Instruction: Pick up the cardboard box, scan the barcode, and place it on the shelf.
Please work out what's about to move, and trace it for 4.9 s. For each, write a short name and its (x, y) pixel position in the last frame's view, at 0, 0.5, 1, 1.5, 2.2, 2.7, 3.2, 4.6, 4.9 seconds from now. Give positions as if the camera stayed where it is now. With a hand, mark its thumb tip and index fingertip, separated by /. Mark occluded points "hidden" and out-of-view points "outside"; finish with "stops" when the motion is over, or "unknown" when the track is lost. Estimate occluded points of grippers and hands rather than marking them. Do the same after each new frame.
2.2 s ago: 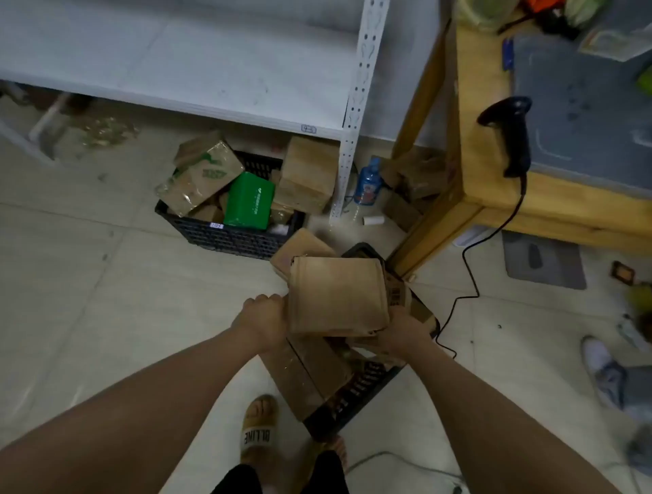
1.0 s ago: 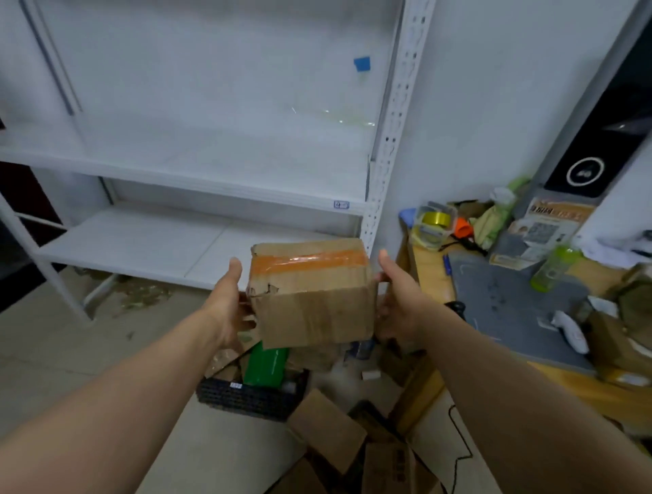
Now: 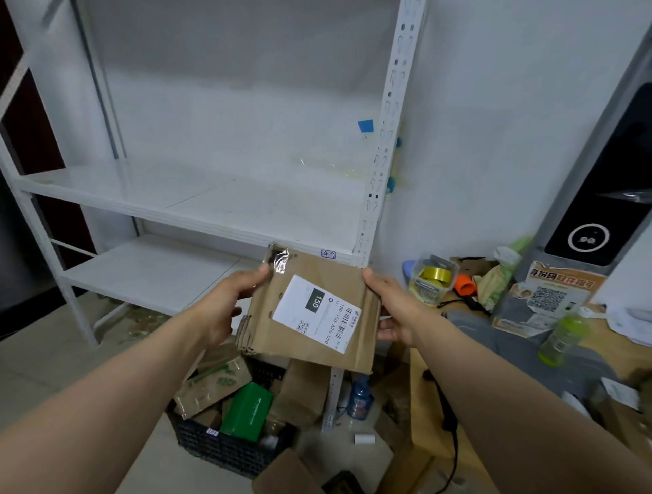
worn cardboard box with orange tape: (311, 310) (265, 276) (312, 248) (350, 311) (380, 373) (373, 381) (338, 348) (340, 348) (357, 355)
black handheld barcode scanner: (444, 405) (444, 405) (444, 405) (444, 405) (444, 405) (442, 391) (436, 360) (435, 351) (444, 391)
left hand: (267, 263)/(270, 281) (235, 291)/(247, 283) (264, 257)/(272, 255) (344, 313)/(328, 317) (387, 377)/(327, 346) (371, 380)/(329, 363) (351, 350)/(291, 339) (354, 349)/(289, 331) (369, 352)/(308, 344)
right hand: (363, 270)/(364, 282) (315, 256)/(342, 260) (347, 242)/(362, 237) (374, 280)/(375, 278) (432, 354)/(430, 365) (438, 398)/(448, 391) (420, 364)/(416, 362) (415, 350)/(414, 349) (433, 400)/(436, 387)

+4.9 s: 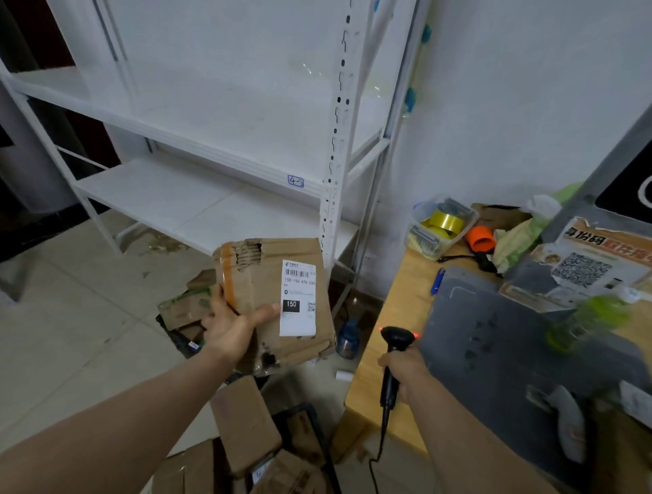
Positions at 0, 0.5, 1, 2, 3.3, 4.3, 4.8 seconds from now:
worn cardboard box with orange tape: (275, 304) (303, 316) (264, 309) outside outside outside outside
black handheld barcode scanner: (393, 359) (393, 367) (399, 374) stops
left hand: (279, 303)/(225, 282) (300, 318)/(252, 293) (273, 306)/(234, 279) outside outside outside (49, 76)/(48, 84)
right hand: (377, 366)/(389, 352) (388, 373)/(399, 359) (357, 321)/(362, 324) outside (5, 28)/(36, 21) (8, 43)/(35, 46) (63, 83)/(82, 85)

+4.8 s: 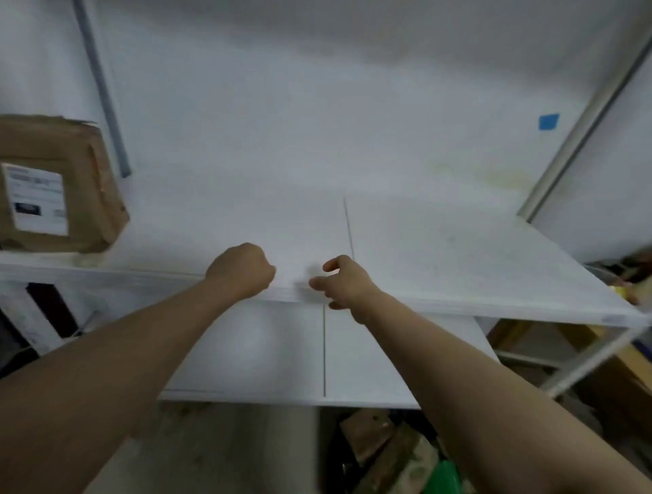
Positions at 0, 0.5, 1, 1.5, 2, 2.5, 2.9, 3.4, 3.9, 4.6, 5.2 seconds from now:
left hand: (266, 272)/(260, 284) (578, 489)/outside outside outside outside outside outside outside outside outside outside/(612, 375)
right hand: (312, 280)/(325, 271) outside outside outside outside outside outside outside outside outside outside

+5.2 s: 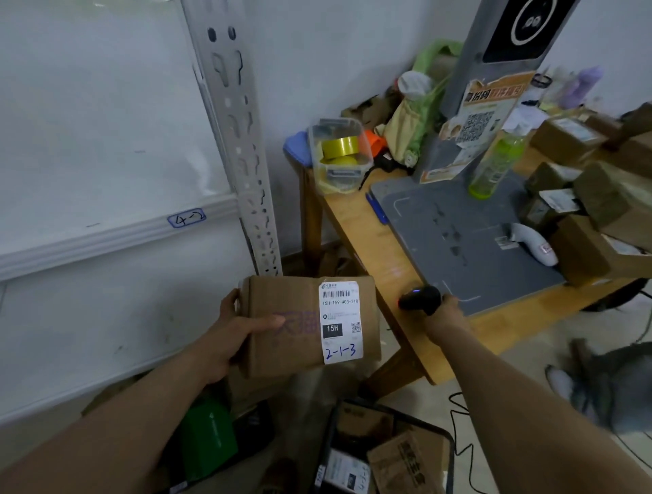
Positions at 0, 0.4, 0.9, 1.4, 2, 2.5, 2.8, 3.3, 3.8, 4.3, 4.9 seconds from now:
black handheld barcode scanner: (425, 301) (408, 332) (394, 358) (377, 359) (419, 308) (413, 295) (425, 310) stops
cardboard box marked 2-1-3: (311, 324) (292, 327) (269, 372) (258, 383) (282, 342) (272, 313) (246, 342) hidden hidden hidden hidden
left hand: (287, 325)/(247, 287) (272, 323)/(227, 296) (266, 357)/(189, 320) (257, 363)/(188, 319) (271, 340)/(223, 300) (256, 315)/(225, 282) (232, 327)/(193, 295) outside unknown
right hand: (431, 321)/(444, 302) (395, 339)/(392, 336) (363, 350)/(366, 345) (348, 351)/(351, 343) (418, 326)/(417, 320) (417, 310)/(431, 293) (345, 305)/(343, 309) outside/(156, 447) unknown

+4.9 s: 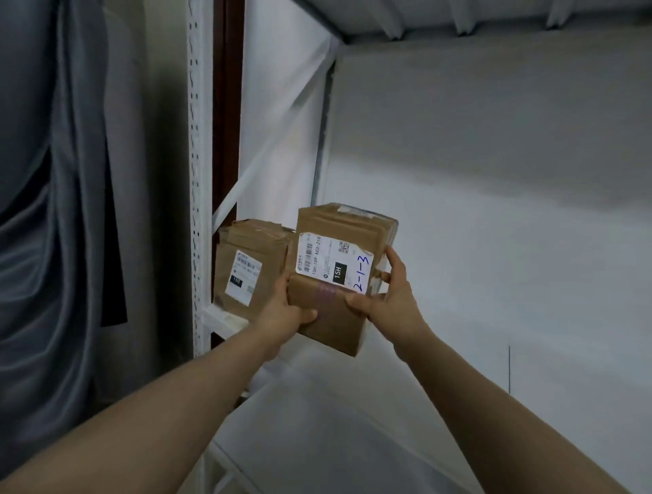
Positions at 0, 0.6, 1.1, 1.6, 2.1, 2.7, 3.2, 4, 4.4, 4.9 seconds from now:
worn cardboard box with orange tape: (251, 267) (243, 265) (240, 264) (238, 262) (246, 271) stops
cardboard box marked 2-1-3: (339, 277) (325, 300) (314, 294) (311, 295) (304, 289) stops
left hand: (314, 312)/(298, 272) (287, 257)/(284, 223) (263, 258)/(267, 239) (263, 256)/(266, 233) (360, 352)/(389, 347) unknown
right hand: (343, 295)/(382, 249) (319, 321)/(356, 296) (299, 313)/(334, 294) (292, 318)/(331, 303) (367, 418)/(383, 414) unknown

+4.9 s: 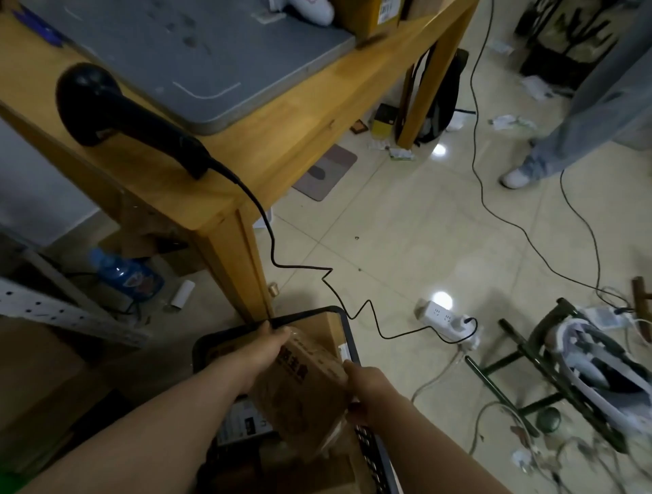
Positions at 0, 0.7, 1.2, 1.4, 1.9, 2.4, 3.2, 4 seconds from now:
black handheld barcode scanner: (127, 117) (127, 117) (127, 117) (127, 117) (127, 117) (127, 117) (127, 117) (94, 108)
printed cardboard box marked 11-2-4: (301, 392) (308, 396) (231, 387) (69, 408) hidden hidden hidden outside
left hand: (288, 324)/(267, 321) (273, 329)/(275, 347) (34, 416)/(139, 461) unknown
right hand: (341, 364)/(340, 382) (335, 371)/(343, 385) (233, 322)/(245, 357) unknown

